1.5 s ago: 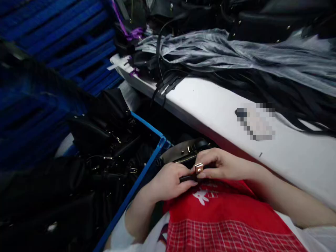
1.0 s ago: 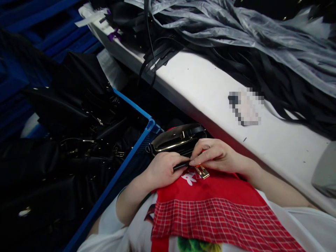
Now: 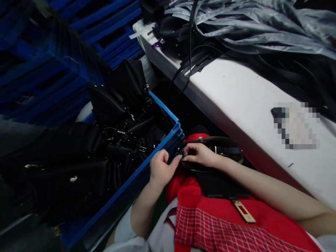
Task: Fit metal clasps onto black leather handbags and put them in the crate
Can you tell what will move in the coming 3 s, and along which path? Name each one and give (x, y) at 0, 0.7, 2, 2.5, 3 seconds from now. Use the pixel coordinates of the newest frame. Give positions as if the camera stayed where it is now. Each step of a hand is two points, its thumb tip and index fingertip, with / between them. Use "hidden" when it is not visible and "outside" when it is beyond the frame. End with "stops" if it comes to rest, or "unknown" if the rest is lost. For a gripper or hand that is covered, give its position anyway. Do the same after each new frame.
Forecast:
black leather handbag with gold clasp: (213, 165) (211, 164) (212, 166) (215, 171) (217, 170)
left hand: (179, 156)/(166, 164) (178, 158)/(175, 162) (185, 168)/(181, 173) (197, 143)/(197, 144) (204, 143)/(203, 144)
right hand: (182, 159)/(184, 156) (190, 160)/(193, 161) (199, 137)/(194, 147) unknown

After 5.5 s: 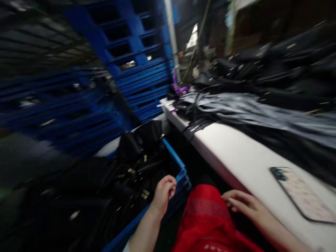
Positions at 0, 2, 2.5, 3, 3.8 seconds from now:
black leather handbag with gold clasp: hidden hidden (213, 218) (210, 211) (206, 197)
right hand: (229, 204)/(223, 205) (240, 221)/(236, 213) (218, 200)/(215, 198) (211, 204)/(220, 216) (214, 209)/(226, 223)

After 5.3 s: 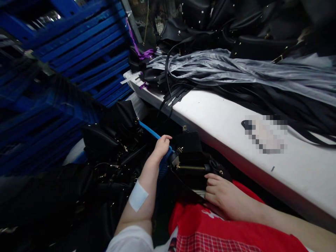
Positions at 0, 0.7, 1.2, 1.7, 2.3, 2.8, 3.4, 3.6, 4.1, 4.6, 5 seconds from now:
black leather handbag with gold clasp: (195, 172) (198, 158) (199, 162) (196, 158) (198, 159) (195, 158) (192, 157) (190, 156) (204, 178) (197, 176) (202, 174)
left hand: (173, 140)/(172, 139) (201, 175)/(198, 174) (224, 196)/(218, 182) (223, 192)/(221, 184) (227, 186)/(231, 189) (218, 174)/(219, 182) (219, 155)/(220, 166) (222, 151)/(224, 163) (205, 115)/(205, 129) (188, 145)/(189, 156) (191, 154)/(190, 166)
right hand: (205, 202)/(208, 205) (217, 157)/(211, 172) (203, 172)/(209, 180) (203, 170)/(212, 182) (205, 171)/(214, 178) (208, 175)/(213, 181) (216, 176)/(214, 152) (213, 169)/(210, 154) (205, 131)/(204, 137) (191, 151)/(191, 168) (197, 158)/(195, 174)

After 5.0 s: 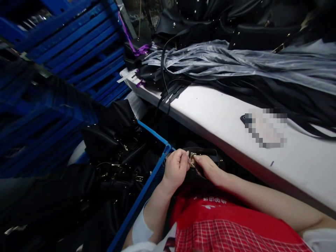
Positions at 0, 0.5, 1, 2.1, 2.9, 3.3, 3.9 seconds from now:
left hand: (187, 152)/(187, 163) (191, 157)/(191, 170) (192, 163)/(192, 173) (194, 165)/(193, 173) (199, 170)/(199, 175) (176, 179)/(177, 183) (203, 176)/(201, 175)
right hand: (193, 155)/(192, 172) (193, 160)/(192, 178) (191, 160)/(195, 180) (196, 161)/(199, 179) (198, 156)/(199, 176) (203, 152)/(200, 169) (204, 153)/(199, 169)

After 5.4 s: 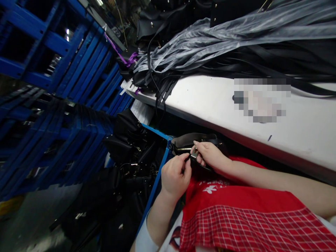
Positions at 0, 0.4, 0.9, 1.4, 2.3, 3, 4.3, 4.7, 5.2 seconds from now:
black leather handbag with gold clasp: (198, 155) (195, 156) (195, 157) (200, 155) (203, 153) (203, 157) (202, 152) (193, 152) (198, 149)
left hand: (187, 161)/(189, 157) (165, 151)/(166, 149) (181, 153)/(178, 157) (181, 154)/(182, 160) (182, 154)/(182, 158) (181, 154)/(182, 159) (181, 155)/(182, 160) (179, 154)/(179, 159) (175, 149)/(175, 157)
right hand: (193, 142)/(190, 155) (190, 151)/(194, 166) (184, 184)/(204, 204) (180, 152)/(181, 149) (184, 151)/(187, 151) (182, 155)/(182, 154) (184, 156)/(185, 157) (192, 140)/(186, 141) (206, 158)/(203, 152)

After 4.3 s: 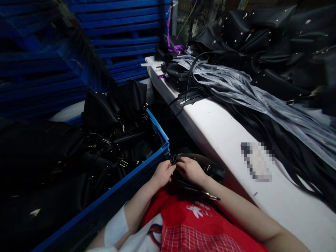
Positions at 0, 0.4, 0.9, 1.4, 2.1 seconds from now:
black leather handbag with gold clasp: (197, 175) (191, 170) (195, 169) (224, 134) (250, 128)
left hand: (176, 165)/(174, 171) (173, 163)/(170, 168) (176, 157)/(170, 164) (161, 151)/(162, 150) (186, 153)/(185, 152)
right hand: (176, 168)/(176, 169) (199, 159)/(190, 156) (195, 182)/(194, 173) (241, 140)/(234, 137) (275, 135)/(273, 130)

